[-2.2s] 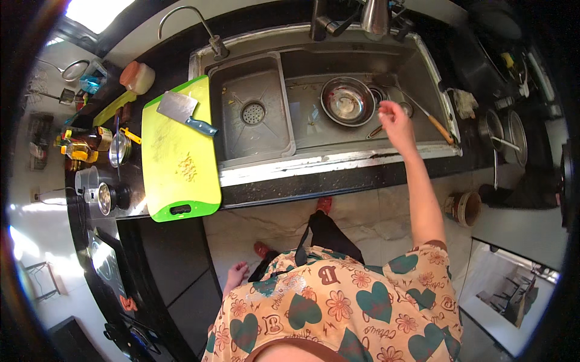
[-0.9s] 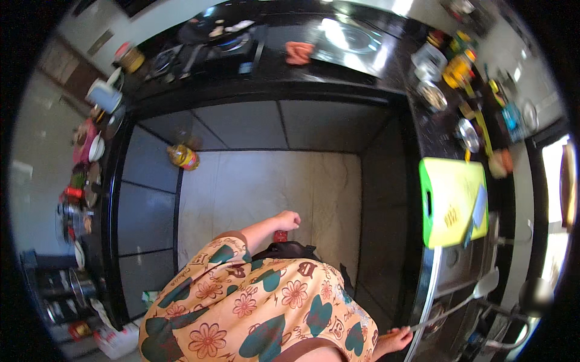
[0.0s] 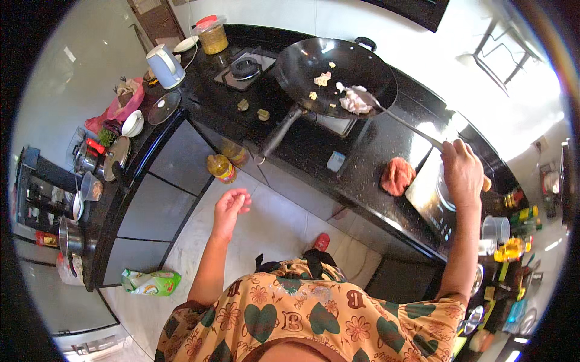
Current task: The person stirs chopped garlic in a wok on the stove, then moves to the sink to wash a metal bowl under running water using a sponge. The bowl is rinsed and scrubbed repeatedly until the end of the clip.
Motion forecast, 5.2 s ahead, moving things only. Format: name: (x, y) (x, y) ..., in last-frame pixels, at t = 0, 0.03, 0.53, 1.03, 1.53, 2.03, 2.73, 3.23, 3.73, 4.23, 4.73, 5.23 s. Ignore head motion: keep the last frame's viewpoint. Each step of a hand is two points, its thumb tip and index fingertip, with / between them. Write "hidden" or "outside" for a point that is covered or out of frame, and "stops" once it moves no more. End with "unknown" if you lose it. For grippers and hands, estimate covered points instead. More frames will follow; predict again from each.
metal spatula with wooden handle: (416, 130) (415, 124) (388, 71) (368, 68) (363, 75) (366, 71) (377, 75) (384, 73) (366, 59) (357, 71) (369, 95) (310, 52)
chopped garlic and pale meat pieces: (349, 96) (349, 94) (336, 81) (335, 81) (328, 81) (339, 85) (338, 81) (331, 79) (337, 83) stops
left hand: (242, 198)/(245, 193) (245, 190)/(248, 186) (249, 156)/(255, 156) (254, 147)/(258, 141) (252, 153)/(254, 145) (244, 148)/(246, 143) (240, 150)/(241, 146) (240, 151)/(242, 148) (240, 152)/(242, 149) (234, 154)/(237, 153) (238, 155)/(241, 154) (215, 147)/(217, 147)
right hand: (448, 158)/(450, 153) (448, 148)/(449, 143) (424, 96)/(420, 84) (407, 94)/(404, 84) (415, 99)/(408, 86) (395, 94)/(393, 85) (417, 95)/(411, 86) (426, 95)/(422, 85) (396, 77)/(395, 71) (391, 89)/(389, 80) (393, 122)/(391, 107) unknown

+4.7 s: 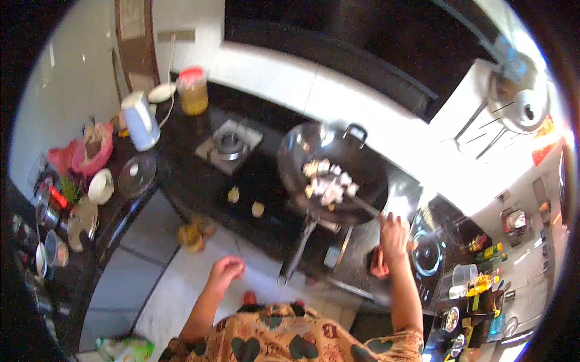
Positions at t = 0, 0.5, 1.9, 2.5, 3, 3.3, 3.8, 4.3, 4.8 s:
metal spatula with wooden handle: (371, 209) (361, 215) (355, 212) (365, 216) stops
left hand: (240, 266)/(241, 263) (213, 256)/(215, 254) (225, 313)/(222, 307) (159, 299)/(158, 291) (156, 274)/(156, 267) (161, 263)/(160, 256) (173, 258)/(171, 251) (170, 278)/(173, 272) (168, 312)/(175, 307)
right hand: (386, 229)/(385, 215) (376, 35)/outside (391, 254)/(400, 244) (210, 276)/(208, 266) (206, 85)/(199, 57) outside outside (185, 262)/(183, 247) outside

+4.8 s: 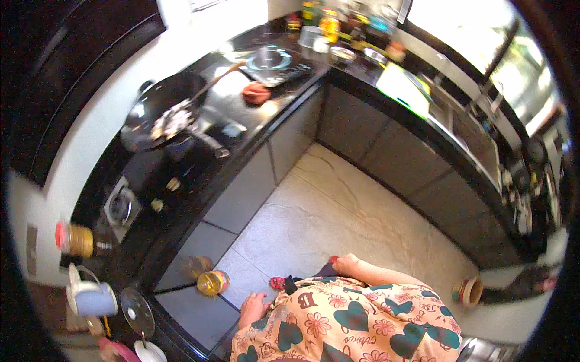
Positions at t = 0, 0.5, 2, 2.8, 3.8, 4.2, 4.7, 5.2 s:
gray scouring cloth: hidden hidden hidden hidden (471, 172) (454, 164) (457, 160) (452, 160)
left hand: (270, 305)/(265, 296) (361, 279)/(359, 271) (458, 146)/(459, 143) (453, 148)/(449, 145) (455, 145)/(453, 140) stops
right hand: (338, 271)/(340, 270) (405, 290)/(404, 290) (491, 165)/(490, 162) (483, 138)/(484, 134) (470, 171)/(468, 169) (457, 166)/(455, 166) (458, 163)/(455, 163) (454, 164)/(453, 162)

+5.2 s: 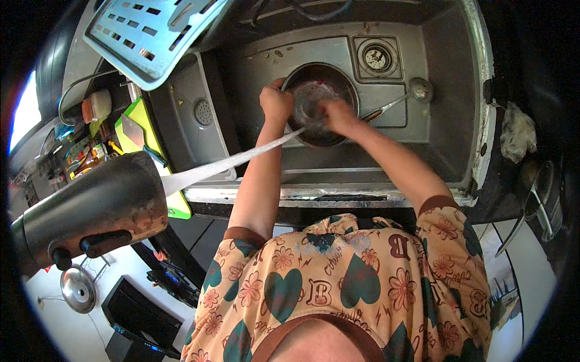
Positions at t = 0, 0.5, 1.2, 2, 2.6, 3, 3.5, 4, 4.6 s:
stainless steel bowl: (320, 104) (332, 112) (335, 111) (337, 110) (323, 114) (324, 112) (325, 95) (318, 98) (318, 96)
gray scouring cloth: (320, 111) (337, 82) (309, 92) (316, 80) (376, 89) (394, 114) (356, 106) (336, 102) (338, 111)
left hand: (287, 90)/(286, 82) (296, 88)/(292, 88) (293, 91)/(292, 91) (294, 95)/(293, 95) (289, 98)/(283, 90) (294, 121)/(285, 108) (298, 113)/(291, 106) (291, 86)/(291, 67) (290, 81)/(291, 64)
right hand: (330, 113)/(326, 108) (331, 95)/(329, 95) (309, 95)/(311, 90) (313, 83)/(313, 81) (377, 103)/(376, 100) (400, 118)/(399, 113) (359, 111)/(355, 105) (344, 105)/(339, 102) (344, 105)/(342, 103)

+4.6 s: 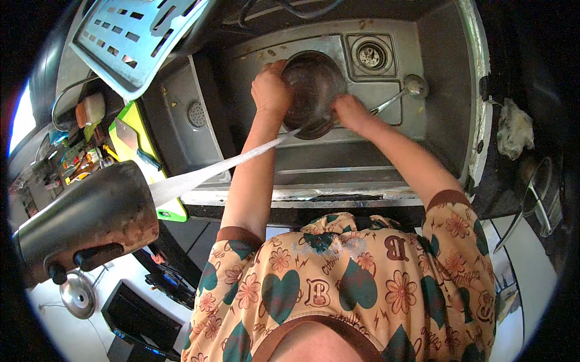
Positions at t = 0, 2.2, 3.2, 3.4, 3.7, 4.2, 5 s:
stainless steel bowl: (312, 95) (311, 98) (302, 104) (302, 110) (309, 112) (314, 113) (308, 116)
gray scouring cloth: (332, 110) (324, 87) (383, 69) stops
left hand: (283, 81)/(283, 63) (283, 79)/(285, 66) (275, 91)/(269, 81) (271, 97)/(267, 87) (277, 100)/(275, 87) (277, 102)/(275, 89) (272, 108)/(264, 94)
right hand: (338, 103)/(336, 101) (328, 113)/(327, 110) (339, 105)/(344, 102) (338, 103)/(344, 101) (328, 81)/(335, 81) (321, 75)/(326, 69) (319, 77)/(317, 69)

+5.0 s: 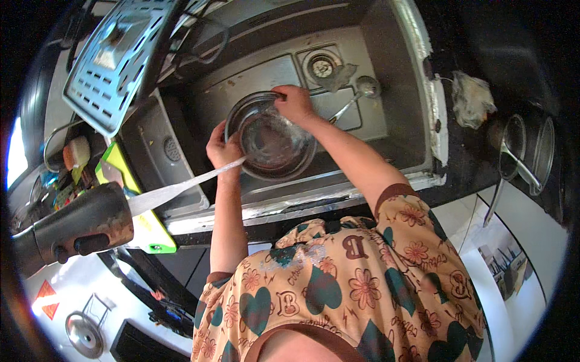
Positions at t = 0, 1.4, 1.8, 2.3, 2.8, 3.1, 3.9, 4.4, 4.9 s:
gray scouring cloth: (337, 78) (332, 80) (269, 107) (292, 128) (312, 111) (323, 98) stops
left hand: (236, 134)/(228, 122) (233, 131)/(228, 125) (249, 133)/(247, 118) (251, 125)/(250, 102) (251, 119)/(250, 98) (251, 116)/(252, 95) (253, 116)/(257, 95) (251, 117)/(254, 96) (251, 112)/(258, 94)
right hand: (276, 98)/(273, 91) (346, 81)/(345, 75) (279, 118)/(277, 114) (297, 136)/(291, 132) (317, 116)/(316, 112) (300, 133)/(296, 128) (304, 133)/(297, 126) stops

